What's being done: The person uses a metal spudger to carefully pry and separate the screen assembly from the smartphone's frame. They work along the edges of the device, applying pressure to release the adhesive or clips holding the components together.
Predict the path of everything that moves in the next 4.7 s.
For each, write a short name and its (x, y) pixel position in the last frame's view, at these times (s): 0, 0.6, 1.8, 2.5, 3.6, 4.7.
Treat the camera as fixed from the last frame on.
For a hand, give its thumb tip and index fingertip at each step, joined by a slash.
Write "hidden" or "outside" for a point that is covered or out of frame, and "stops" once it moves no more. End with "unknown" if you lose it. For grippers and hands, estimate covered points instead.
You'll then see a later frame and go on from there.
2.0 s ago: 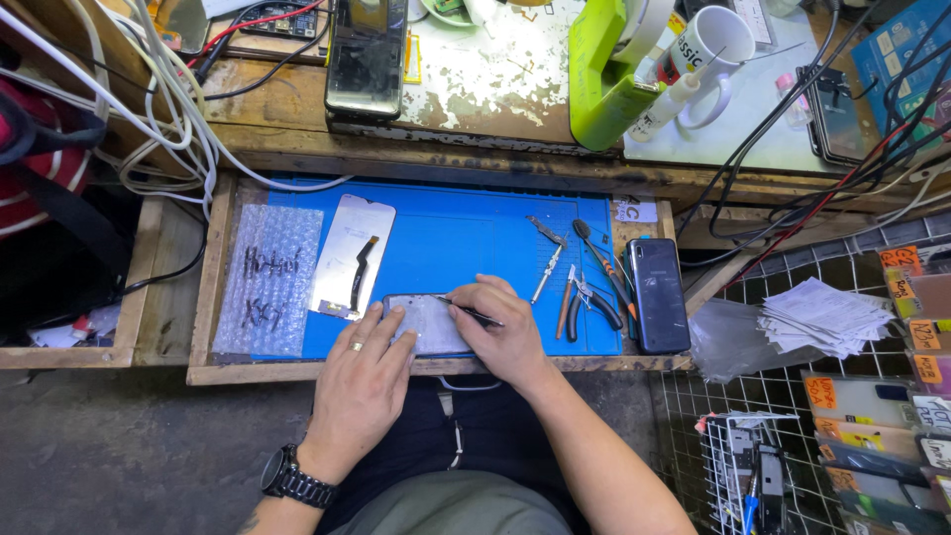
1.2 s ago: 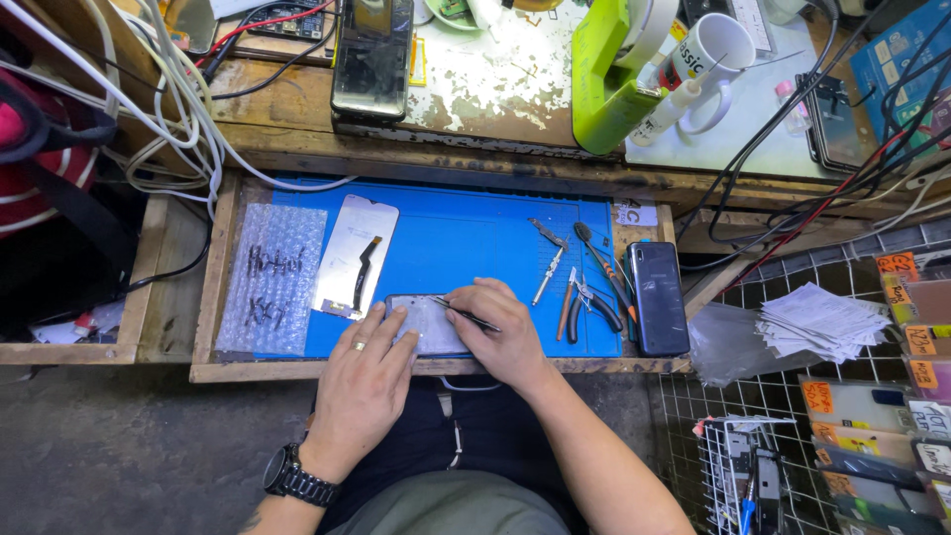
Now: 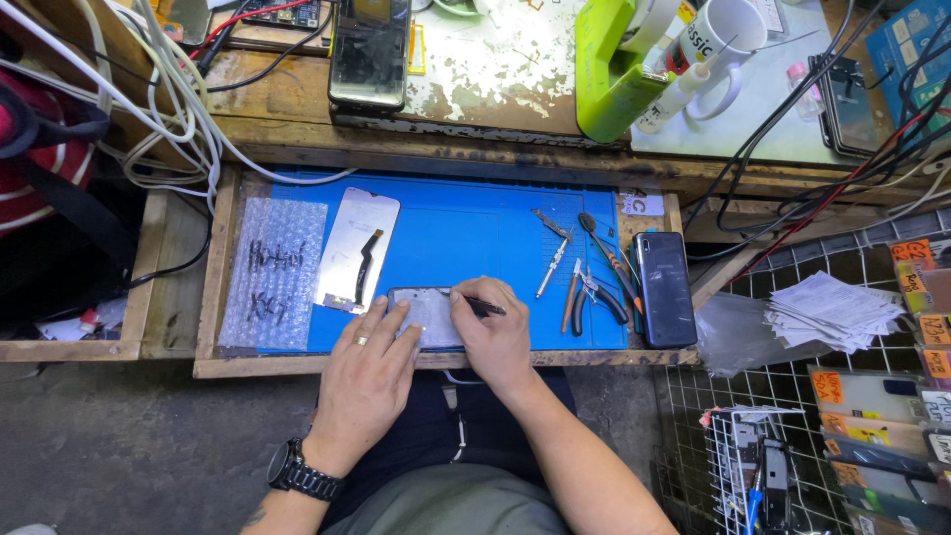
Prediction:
thin black metal spudger: (475, 302) (478, 303) (540, 322) (537, 316) (496, 324) (487, 318)
right hand: (455, 295)/(458, 296) (456, 295)/(458, 295) (525, 309)/(530, 303) (524, 305)/(528, 298) (486, 314)/(489, 314) (472, 311)/(474, 308)

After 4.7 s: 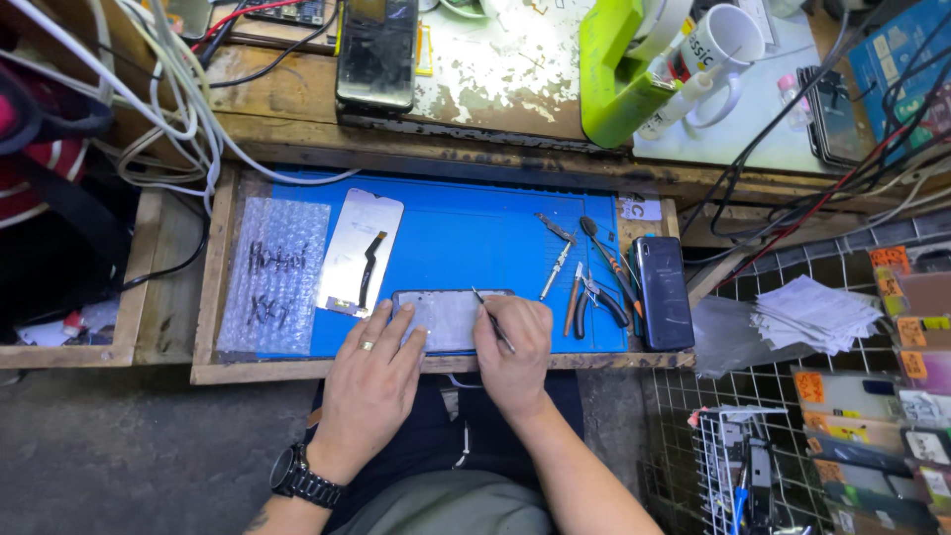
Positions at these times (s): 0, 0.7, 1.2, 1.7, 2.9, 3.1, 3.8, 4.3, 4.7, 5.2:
thin black metal spudger: (493, 320) (439, 318) (447, 305) (533, 315) (550, 320) (551, 321) (491, 313) (450, 300) stops
left hand: (419, 358)/(419, 331) (414, 359)/(416, 323) (411, 358)/(410, 324) (418, 359)/(415, 328) (442, 379)/(429, 326) stops
right hand: (479, 313)/(481, 310) (425, 309)/(430, 308) (431, 302)/(434, 300) (515, 305)/(518, 294) (534, 314)/(537, 308) (536, 313)/(539, 308) (474, 310)/(475, 301) (432, 299)/(435, 290) stops

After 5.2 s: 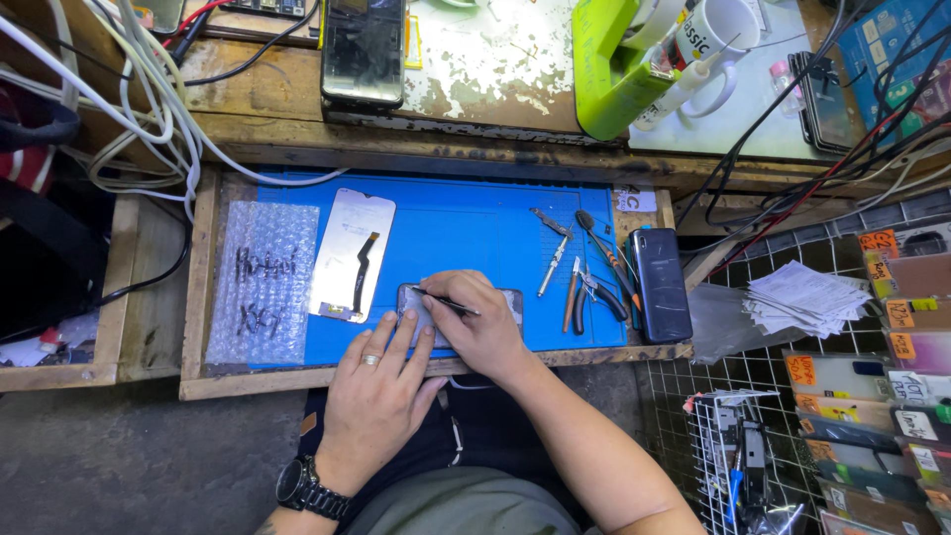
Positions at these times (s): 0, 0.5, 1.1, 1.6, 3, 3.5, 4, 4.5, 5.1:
thin black metal spudger: (446, 302) (436, 307) (457, 299) (473, 295) (466, 284) (479, 291) (470, 290) (453, 290) (451, 287)
right hand: (428, 301)/(429, 292) (419, 305)/(425, 298) (441, 296)/(439, 287) (448, 292)/(451, 284) (443, 283)/(440, 274) (454, 290)/(451, 280) (450, 291)/(447, 282) (436, 293)/(432, 279) (433, 288)/(430, 277)

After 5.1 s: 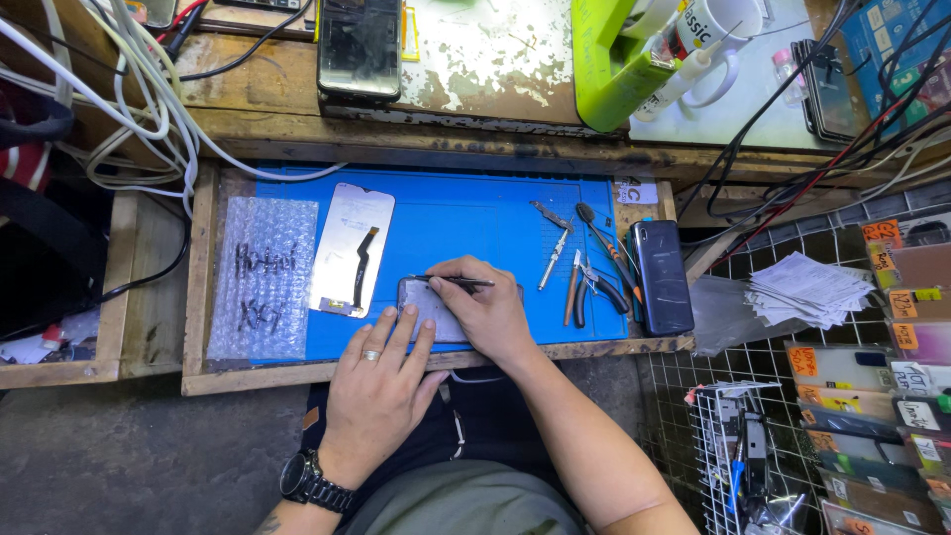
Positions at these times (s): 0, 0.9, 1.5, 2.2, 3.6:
thin black metal spudger: (453, 281) (476, 275) (495, 291) (487, 293) (478, 287)
right hand: (436, 282)/(433, 272) (453, 276)/(451, 266) (473, 293)/(471, 279) (467, 296)/(465, 281) (460, 291)/(457, 279)

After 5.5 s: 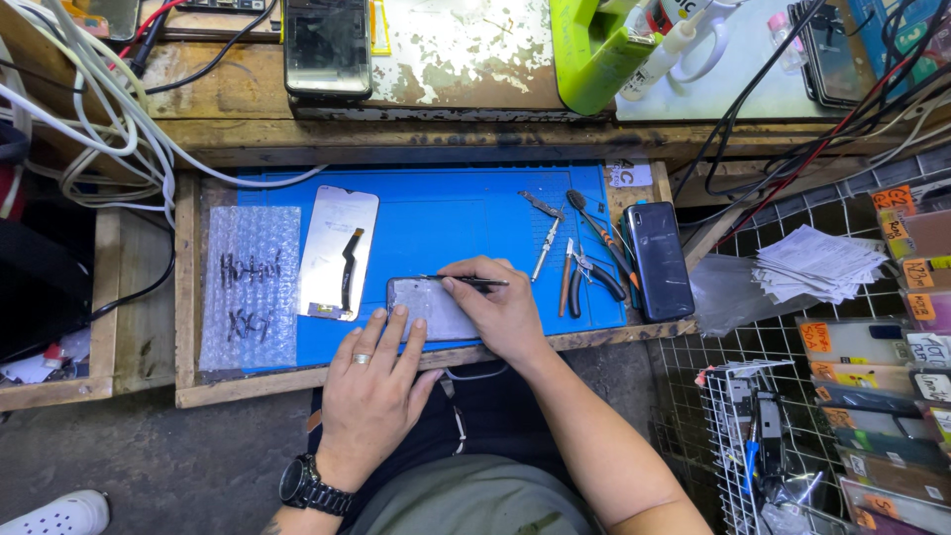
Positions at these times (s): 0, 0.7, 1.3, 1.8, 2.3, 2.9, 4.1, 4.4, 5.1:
thin black metal spudger: (468, 279) (472, 281) (465, 285) (542, 274) (541, 295) (539, 292) (525, 294) (527, 295) (534, 295)
right hand: (448, 285)/(445, 274) (449, 285)/(446, 274) (445, 289)/(443, 280) (516, 276)/(517, 260) (523, 295)/(523, 281) (520, 293)/(519, 280) stops

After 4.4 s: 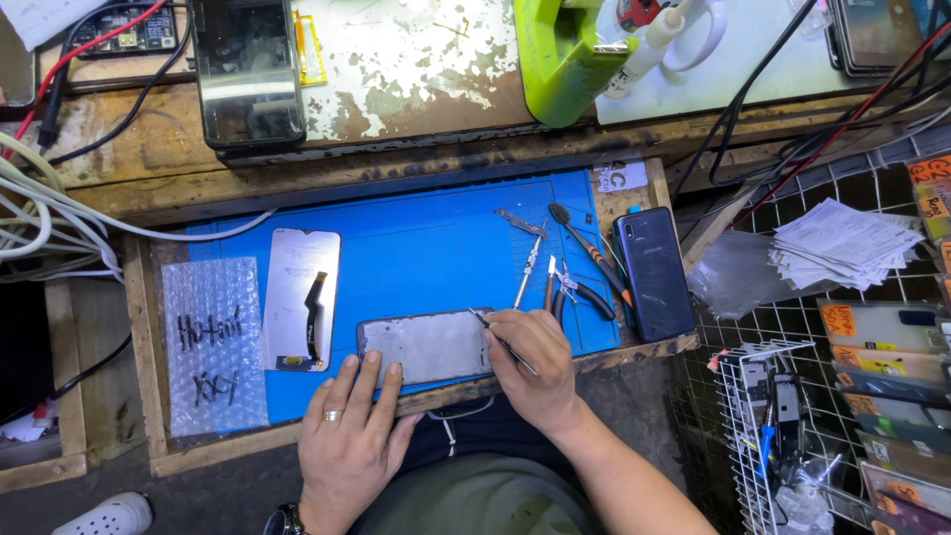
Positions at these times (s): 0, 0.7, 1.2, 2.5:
thin black metal spudger: (504, 342) (512, 341) (508, 338) (541, 343)
right hand: (487, 336)/(494, 330) (492, 333)/(499, 326) (489, 334)/(493, 323) (518, 331)/(521, 326)

